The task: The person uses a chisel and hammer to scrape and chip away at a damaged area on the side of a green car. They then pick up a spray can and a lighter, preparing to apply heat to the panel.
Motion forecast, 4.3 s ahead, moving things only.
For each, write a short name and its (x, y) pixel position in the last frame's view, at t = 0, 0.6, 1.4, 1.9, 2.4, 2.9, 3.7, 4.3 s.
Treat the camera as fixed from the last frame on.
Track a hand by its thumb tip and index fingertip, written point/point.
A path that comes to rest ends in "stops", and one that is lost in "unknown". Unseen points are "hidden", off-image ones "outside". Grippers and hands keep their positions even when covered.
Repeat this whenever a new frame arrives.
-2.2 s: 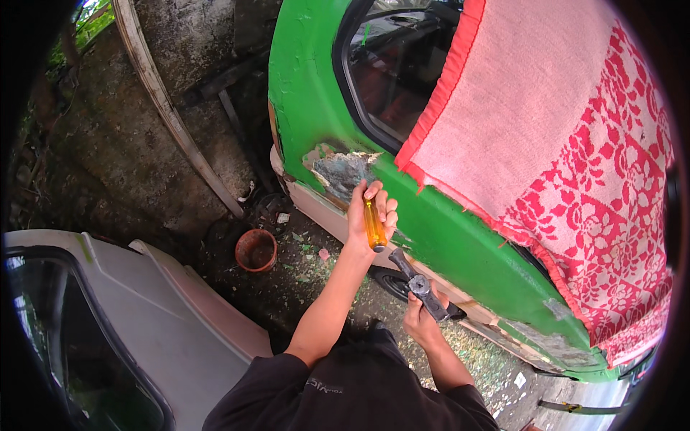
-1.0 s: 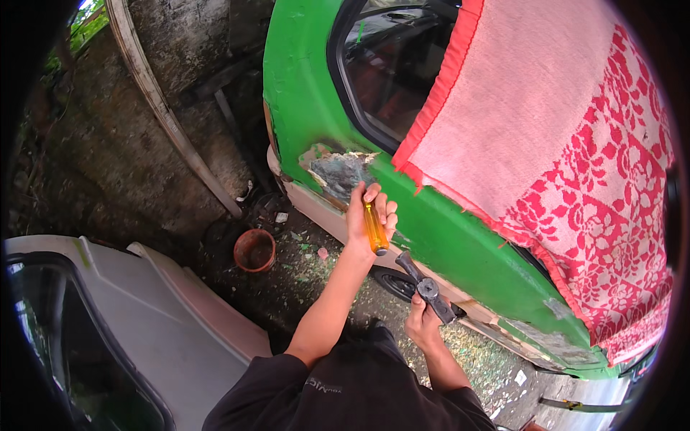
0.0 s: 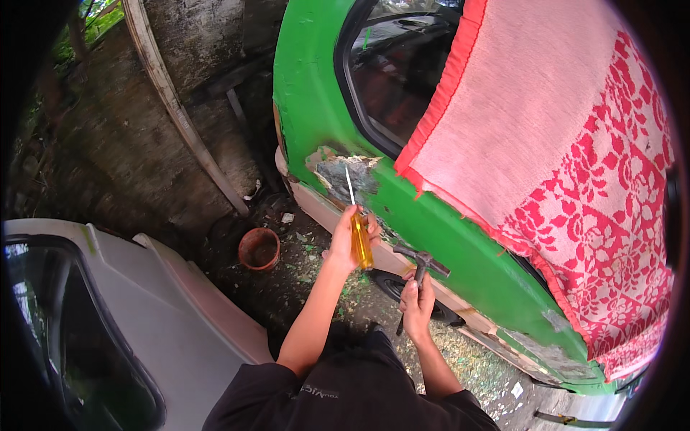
yellow-handled screwdriver chisel: (357, 218) (365, 239) (398, 217) (403, 207) (406, 207) (405, 203) (399, 204) (401, 193)
dark metal hammer: (416, 283) (406, 273) (448, 275) (466, 278) (468, 279) (490, 296) (482, 289) (486, 286)
left hand: (355, 205)/(365, 212) (363, 230)/(363, 230) (389, 207)/(403, 215) (392, 196)/(408, 203) (394, 193)/(410, 201) (392, 188)/(409, 197) (386, 189)/(402, 199) (388, 177)/(406, 188)
right hand: (412, 279)/(407, 280) (383, 273)/(399, 272) (455, 262)/(443, 261) (480, 271)/(460, 268) (487, 273)/(462, 268) (498, 300)/(481, 282) (482, 300)/(473, 285) (477, 282)/(480, 269)

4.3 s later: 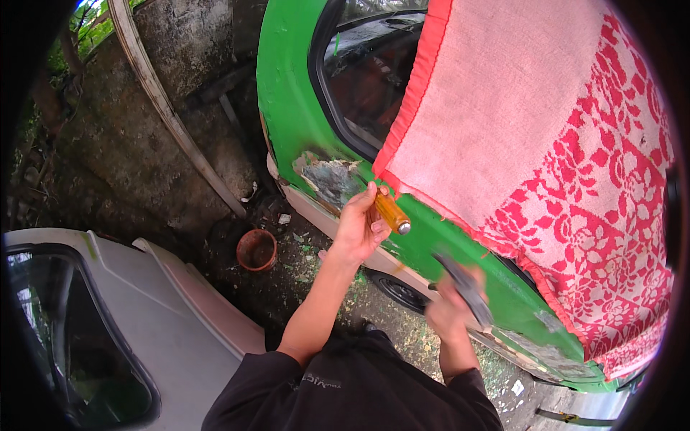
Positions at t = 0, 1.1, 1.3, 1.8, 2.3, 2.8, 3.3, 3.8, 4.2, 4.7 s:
yellow-handled screwdriver chisel: (378, 197) (381, 201) (381, 199) (381, 219) (374, 221) (380, 216) (366, 208) (362, 229) (363, 231) (389, 248)
dark metal hammer: (460, 291) (475, 302) (436, 269) (448, 287) (440, 286) (438, 287) (456, 298) (410, 279) (407, 281) (430, 278)
left hand: (366, 182)/(383, 192) (369, 188)/(386, 197) (365, 187)/(381, 195) (372, 208)/(387, 219) (370, 206)/(380, 217) (377, 197)/(385, 202) (366, 195)/(370, 199) (363, 220)/(353, 207) (364, 227)/(364, 223) (402, 263)/(413, 246)
right hand: (449, 286)/(456, 273) (455, 299)/(464, 293) (435, 269)/(435, 273) (453, 285)/(444, 283) (446, 285)/(437, 285) (438, 287)/(435, 286) (441, 293)/(441, 292) (395, 263)/(406, 264) (384, 266)/(397, 256) (417, 253)/(428, 250)

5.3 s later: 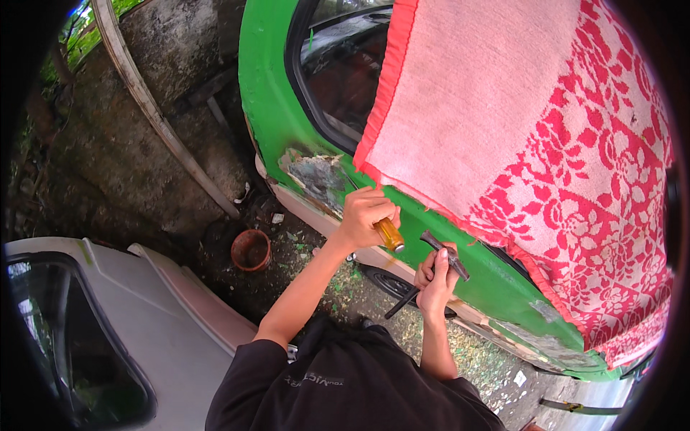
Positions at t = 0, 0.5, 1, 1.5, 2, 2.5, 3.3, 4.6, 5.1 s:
dark metal hammer: (431, 272) (426, 270) (428, 274) (461, 295) (433, 287) (421, 283) (439, 313) (420, 293) (414, 294)
left hand: (398, 213)/(383, 218) (393, 212)/(377, 213) (387, 203)/(370, 206) (388, 204)/(371, 206) (391, 213)/(373, 213) (387, 215)/(368, 212) (386, 216)/(367, 212) (392, 215)/(374, 212) (392, 219)/(375, 213)
right hand: (445, 250)/(436, 247) (441, 250)/(432, 250) (427, 279)/(429, 265) (475, 291)/(465, 282) (449, 286)/(438, 279) (426, 286)/(421, 276) (431, 325)/(436, 300) (434, 297)/(427, 282) (421, 297)/(416, 286)

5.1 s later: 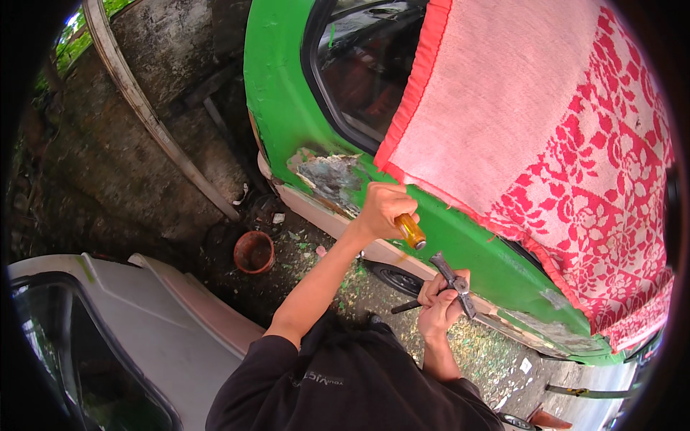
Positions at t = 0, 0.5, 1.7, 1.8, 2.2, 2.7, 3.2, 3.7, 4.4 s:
yellow-handled screwdriver chisel: (395, 211) (392, 204) (386, 202) (386, 203) (381, 200) (380, 197) (383, 202) (373, 199) (377, 200)
dark metal hammer: (445, 292) (430, 274) (437, 273) (439, 273) (457, 287) (453, 280) (446, 286) (437, 272) (435, 265)
left hand: (415, 218)/(398, 213) (409, 213)/(393, 210) (408, 205)/(393, 204) (406, 206)/(391, 204) (402, 199)/(383, 199) (404, 203)/(390, 203) (402, 207)/(389, 204) (394, 212)/(383, 207) (398, 212)/(387, 207)
right hand: (455, 295)/(445, 283) (417, 282)/(433, 276) (452, 269)/(437, 267) (455, 268)/(438, 268) (468, 289)/(454, 282) (463, 280)/(449, 279) (455, 273)/(439, 276) (448, 266)/(435, 274) (455, 265)/(445, 257)

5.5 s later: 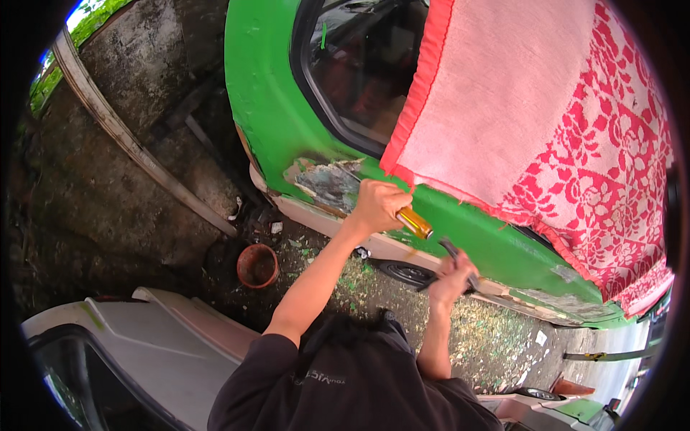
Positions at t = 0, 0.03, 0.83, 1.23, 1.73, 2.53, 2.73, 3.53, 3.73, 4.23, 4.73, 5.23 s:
yellow-handled screwdriver chisel: (386, 201) (384, 204) (380, 200) (380, 205) (383, 202) (382, 202) (383, 196) (376, 200) (369, 213) (346, 225) (311, 242) (327, 247)
dark metal hammer: (450, 270) (460, 273) (472, 274) (452, 273) (481, 286) (488, 283) (436, 264) (461, 280) (417, 274) (415, 278) (415, 268) (417, 263)
left hand: (408, 208)/(396, 206) (407, 208)/(395, 206) (404, 206)/(393, 204) (402, 207)/(394, 205) (404, 208)/(394, 205) (403, 209)/(393, 205) (404, 206)/(395, 201) (396, 210)/(388, 206) (385, 219)/(377, 215) (355, 239)/(363, 228) (324, 257)/(326, 233) (337, 256)/(330, 237)
right hand: (485, 262)/(467, 270) (481, 260)/(464, 268) (495, 269)/(474, 277) (477, 276)/(455, 281) (518, 304)/(494, 306) (525, 293)/(504, 297) (450, 250)/(439, 250) (477, 266)/(464, 273) (434, 251)/(425, 268) (406, 251)/(408, 261) (399, 245)/(404, 256) (398, 241)/(403, 253)

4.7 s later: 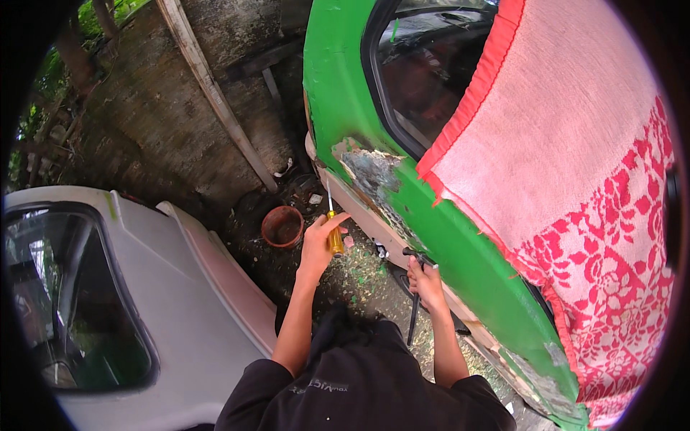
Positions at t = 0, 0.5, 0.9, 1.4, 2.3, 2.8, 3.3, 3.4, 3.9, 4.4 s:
yellow-handled screwdriver chisel: (332, 219) (345, 230) (343, 239) (364, 267) (397, 412) outside outside outside outside outside
dark metal hammer: (417, 286) (421, 282) (417, 271) (428, 282) (454, 368) (483, 410) outside outside outside outside
left hand: (338, 238)/(349, 217) (350, 242)/(351, 222) (342, 252)/(354, 234) (371, 279)/(372, 266) (406, 412)/(399, 408) outside outside outside outside outside
right hand: (412, 258)/(412, 270) (413, 253)/(413, 266) (411, 243)/(411, 259) (416, 253)/(418, 268) (439, 352)/(437, 353) (468, 404)/(467, 403) outside outside outside outside

